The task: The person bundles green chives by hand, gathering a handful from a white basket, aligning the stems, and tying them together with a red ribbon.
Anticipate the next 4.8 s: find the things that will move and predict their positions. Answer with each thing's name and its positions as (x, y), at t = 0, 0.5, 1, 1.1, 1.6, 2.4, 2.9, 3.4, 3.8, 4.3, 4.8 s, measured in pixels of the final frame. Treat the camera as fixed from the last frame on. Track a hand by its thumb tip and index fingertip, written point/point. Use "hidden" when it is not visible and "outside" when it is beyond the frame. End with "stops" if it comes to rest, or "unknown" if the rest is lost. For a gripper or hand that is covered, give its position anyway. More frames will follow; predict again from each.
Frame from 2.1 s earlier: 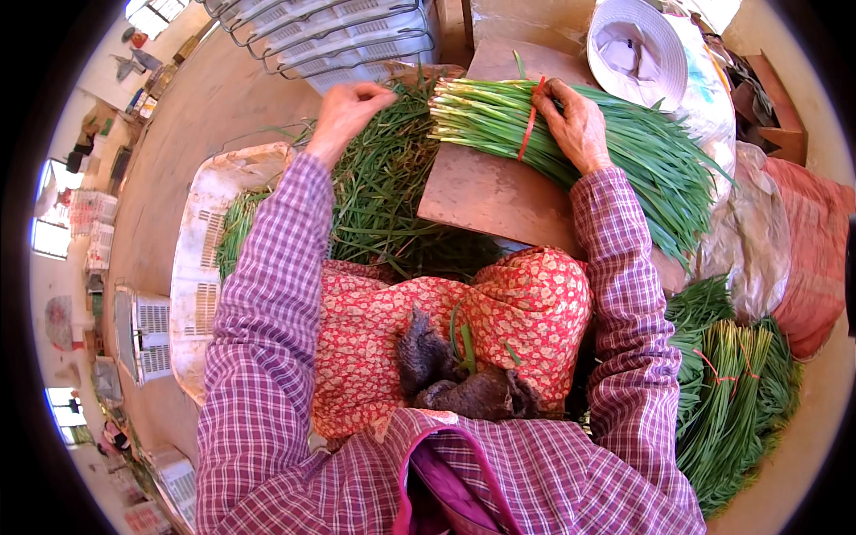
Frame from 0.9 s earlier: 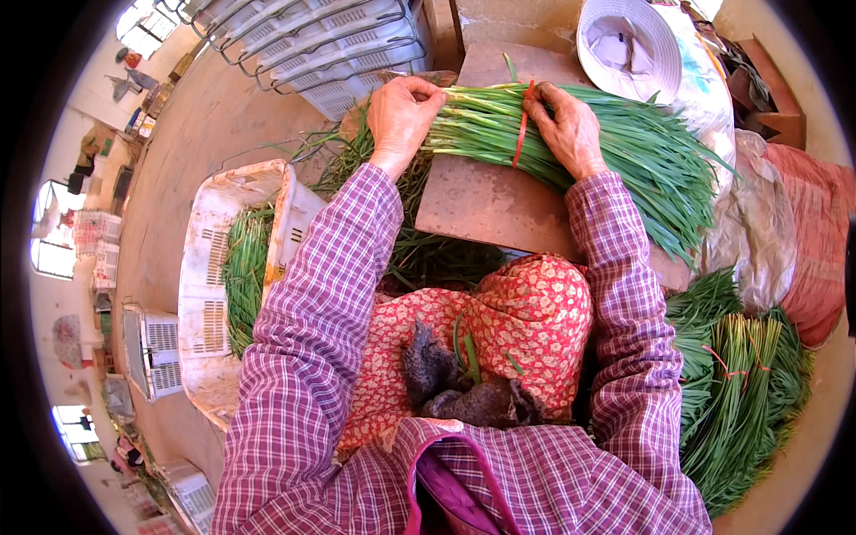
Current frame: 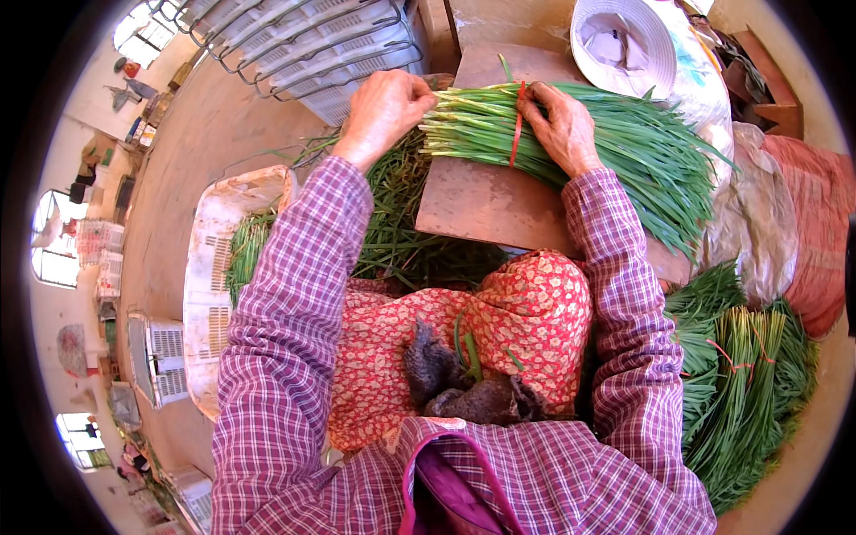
bundle of green chives: (570, 138) (571, 138) (570, 139) (571, 141) (575, 141) (572, 140) (560, 143) (563, 143) (568, 140) (581, 146) (587, 161)
red ribbon tie: (518, 123) (518, 123) (515, 124) (515, 125) (521, 127) (510, 141) (501, 145) (510, 141) (509, 146) (502, 146) (518, 164)
left hand: (431, 99)/(423, 96) (453, 102)/(449, 96) (463, 109)/(461, 103) (462, 111)/(457, 104) (352, 69)/(345, 61) (493, 74)/(487, 74) (488, 99)/(484, 96) (419, 96)/(419, 93) (485, 66)/(480, 66) (507, 90)/(487, 82) (545, 97)/(535, 98)
right hand: (522, 103)/(526, 99) (522, 102)/(525, 99) (521, 101)/(526, 98) (521, 101)/(526, 98) (524, 103)/(528, 100) (513, 123)/(517, 110) (508, 129)/(510, 112) (521, 121)/(525, 110) (517, 131)/(522, 115) (510, 128)/(516, 119) (519, 153)/(524, 141)

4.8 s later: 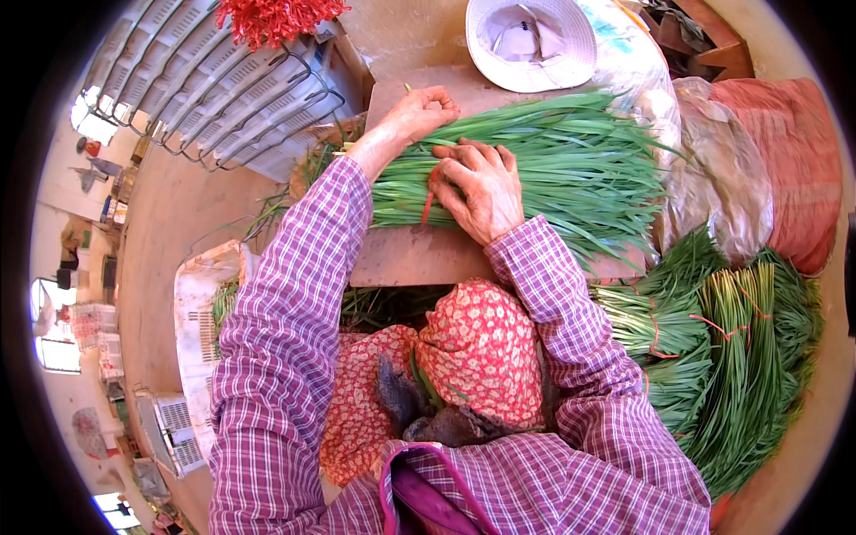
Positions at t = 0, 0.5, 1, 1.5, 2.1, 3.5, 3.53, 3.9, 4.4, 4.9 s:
bundle of green chives: (506, 171) (523, 224) (514, 225) (511, 228) (512, 238) (495, 193) (496, 191) (481, 192) (486, 187) (473, 191)
red ribbon tie: (431, 198) (472, 238) (475, 225) (479, 230) (482, 241) (450, 187) (452, 185) (451, 189) (449, 195) (448, 201)
left hand: (453, 117)/(444, 120) (474, 184)/(462, 173) (468, 199)/(471, 189) (470, 215)/(477, 201) (482, 264)/(482, 220) (451, 219)/(435, 141) (451, 211)/(431, 131) (452, 169)/(451, 167) (444, 171)/(443, 163) (292, 250)/(292, 234)
right hand: (430, 187)/(432, 173) (474, 242)/(478, 229) (481, 226)/(490, 225) (485, 231)/(497, 229) (484, 233)/(508, 227) (456, 144)/(457, 142) (462, 139)/(462, 138) (462, 128)/(461, 128) (450, 156)/(459, 150) (444, 132)/(435, 140)

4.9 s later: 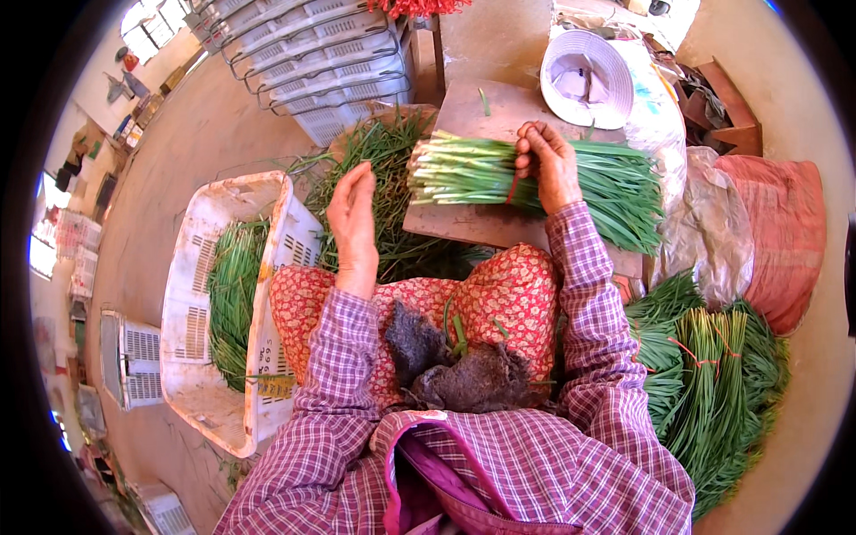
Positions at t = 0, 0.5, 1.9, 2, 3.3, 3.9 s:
bundle of green chives: (538, 177) (377, 199) (504, 94) (507, 96) (564, 189) (566, 188)
red ribbon tie: (516, 179) (407, 148) (500, 149) (504, 147) (537, 185) (538, 183)
left hand: (371, 178)/(370, 167) (376, 140)/(435, 143) (500, 102)/(497, 76) (509, 94)/(508, 73) (464, 187)/(462, 178) (519, 205)/(522, 158)
right hand: (530, 128)/(521, 132) (440, 99)/(424, 116) (542, 125)/(530, 129) (545, 126)/(533, 130) (548, 135)/(537, 135) (541, 123)/(534, 126)

